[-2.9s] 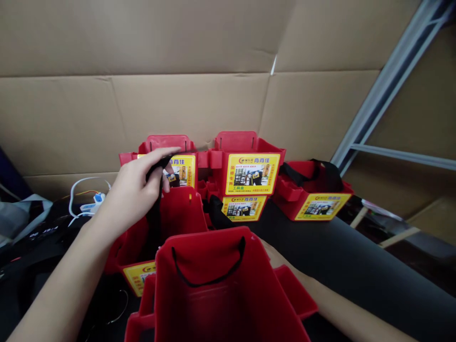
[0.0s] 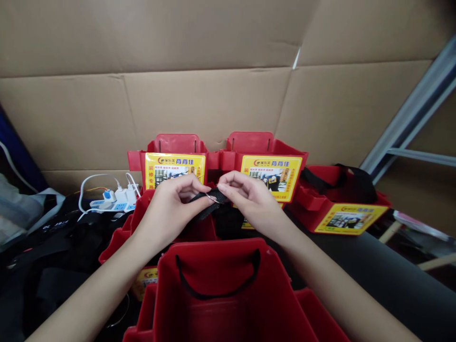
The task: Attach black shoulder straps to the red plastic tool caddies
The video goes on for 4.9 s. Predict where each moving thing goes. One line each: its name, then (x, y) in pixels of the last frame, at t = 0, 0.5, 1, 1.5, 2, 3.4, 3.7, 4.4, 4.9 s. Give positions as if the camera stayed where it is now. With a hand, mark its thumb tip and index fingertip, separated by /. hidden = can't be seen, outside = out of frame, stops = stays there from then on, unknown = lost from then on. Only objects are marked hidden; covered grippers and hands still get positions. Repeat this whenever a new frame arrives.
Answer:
black shoulder strap: (210, 201) (243, 181) (232, 187) (237, 192) (228, 196) (217, 190) (212, 201) (204, 194) (204, 202)
metal ring: (212, 199) (217, 204) (212, 201) (207, 205) (214, 205) (202, 192) (205, 192) (213, 191) (214, 202)
left hand: (216, 198)/(211, 196) (215, 211)/(209, 210) (214, 197)/(202, 198) (203, 199)/(190, 195) (213, 199)/(205, 186) (195, 196)/(198, 188) (195, 205)/(211, 178) (200, 192)/(201, 196) (202, 200)/(202, 207)
right hand: (218, 185)/(220, 190) (281, 145)/(282, 146) (266, 160)/(266, 157) (281, 152)/(272, 154) (237, 178)/(238, 181) (231, 185)/(225, 185) (227, 188)/(221, 191) (216, 197)/(213, 184) (213, 203)/(206, 198)

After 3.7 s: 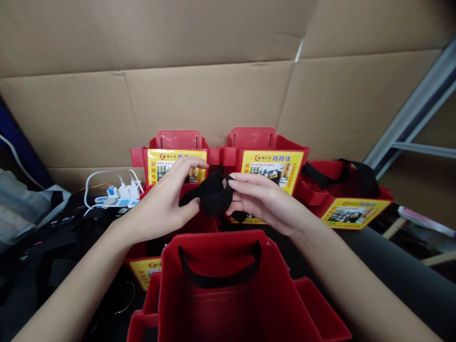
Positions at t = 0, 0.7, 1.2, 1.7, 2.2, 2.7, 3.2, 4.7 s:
black shoulder strap: (214, 195) (206, 189) (206, 196) (207, 195) (207, 197) (238, 175) (236, 214) (223, 200)
metal ring: (207, 186) (215, 186) (215, 196) (215, 195) (214, 197) (218, 189) hidden (230, 196)
left hand: (197, 199)/(212, 172) (202, 187)/(203, 191) (204, 195)/(204, 201) (210, 194)/(209, 201) (213, 193)/(212, 198) (218, 208)/(215, 189) (217, 208)/(218, 200) (223, 200)/(217, 193)
right hand: (228, 182)/(223, 185) (218, 191)/(215, 179) (215, 197)/(207, 192) (217, 201)/(211, 188) (214, 201)/(220, 192) (273, 150)/(278, 147) (231, 198)/(217, 198) (222, 197)/(233, 197)

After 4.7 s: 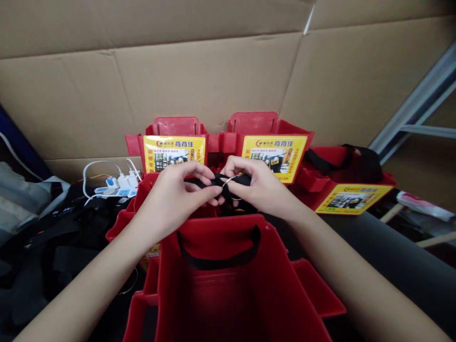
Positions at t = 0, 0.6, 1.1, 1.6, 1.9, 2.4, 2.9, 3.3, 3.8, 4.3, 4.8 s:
red plastic tool caddy: (229, 285) (229, 285) (229, 285) (229, 285) (229, 285) (229, 285) (229, 285) (229, 285) (229, 285) (221, 299) (228, 324)
black shoulder strap: (222, 186) (222, 193) (212, 183) (207, 181) (207, 186) (214, 188) (222, 153) (232, 128) (240, 96) (186, 67) (263, 252)
metal ring: (229, 181) (228, 193) (246, 188) (234, 186) (232, 192) (220, 188) (179, 155) (215, 134) (241, 73) outside (236, 274)
left hand: (223, 186)/(216, 179) (219, 187)/(217, 184) (192, 167)/(195, 167) (191, 180)/(185, 176) (192, 182)/(193, 173) (213, 188)/(194, 193) (175, 157)/(165, 159) (207, 128)/(200, 138) (248, 87)/(226, 94) outside (225, 284)/(225, 289)
right hand: (221, 183)/(233, 183) (223, 193)/(225, 187) (236, 205)/(233, 192) (229, 197)/(230, 193) (231, 200)/(218, 186) (230, 192)/(224, 185) (282, 147)/(276, 152) (272, 135)/(268, 102) (237, 173)/(249, 107) (233, 244)/(218, 231) (248, 180)/(228, 128)

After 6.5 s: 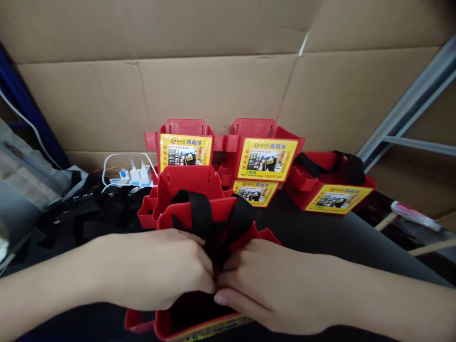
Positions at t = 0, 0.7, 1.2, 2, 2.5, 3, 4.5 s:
red plastic tool caddy: (214, 271) (215, 271) (214, 270) (218, 267) (225, 263) (228, 266) (368, 222)
black shoulder strap: (217, 237) (216, 243) (220, 249) (222, 248) (226, 240) (231, 245) (365, 184)
left hand: (195, 275)/(214, 300) (186, 225)/(184, 232) (188, 223)/(185, 229) (185, 203)/(197, 199) (185, 196)/(195, 194) (193, 198)/(199, 192) unknown
right hand: (222, 292)/(230, 300) (249, 215)/(246, 205) (239, 195)/(241, 191) (240, 195)/(246, 201) (234, 180)/(234, 190) (239, 207)/(237, 206) (412, 244)/(398, 244)

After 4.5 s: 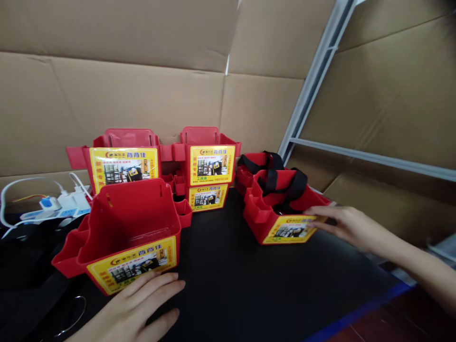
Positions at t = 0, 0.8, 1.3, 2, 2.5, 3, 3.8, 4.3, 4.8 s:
red plastic tool caddy: (285, 207) (264, 198) stops
red plastic tool caddy: (130, 237) (130, 237) (130, 237) (130, 237) (159, 232) (190, 243) (173, 261) stops
black shoulder strap: hidden hidden hidden hidden hidden (70, 238) (51, 131) (172, 143) (157, 239)
right hand: (310, 217)/(304, 219) (228, 252)/(220, 219) (190, 280)/(178, 256) (195, 270)/(183, 255) (205, 226)/(194, 203) (232, 220)/(218, 209) (104, 193)/(117, 142) (222, 110)/(222, 98) unknown

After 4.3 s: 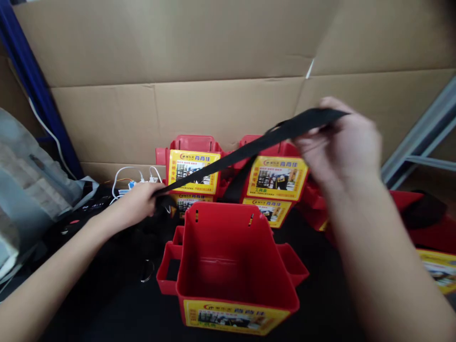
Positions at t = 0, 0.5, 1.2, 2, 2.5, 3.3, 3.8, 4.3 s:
red plastic tool caddy: (229, 268) (229, 268) (229, 268) (224, 266) (218, 269) (215, 270) (218, 269) (219, 275)
black shoulder strap: (246, 152) (221, 241) (291, 186) (274, 227) (275, 228) (272, 216) (216, 224) (244, 255)
left hand: (160, 193)/(169, 197) (181, 162)/(188, 167) (249, 184)/(247, 185) (239, 216)/(238, 215) (235, 218)/(234, 219) (249, 223)/(243, 221) (216, 212)/(206, 216) (250, 255)/(226, 253)

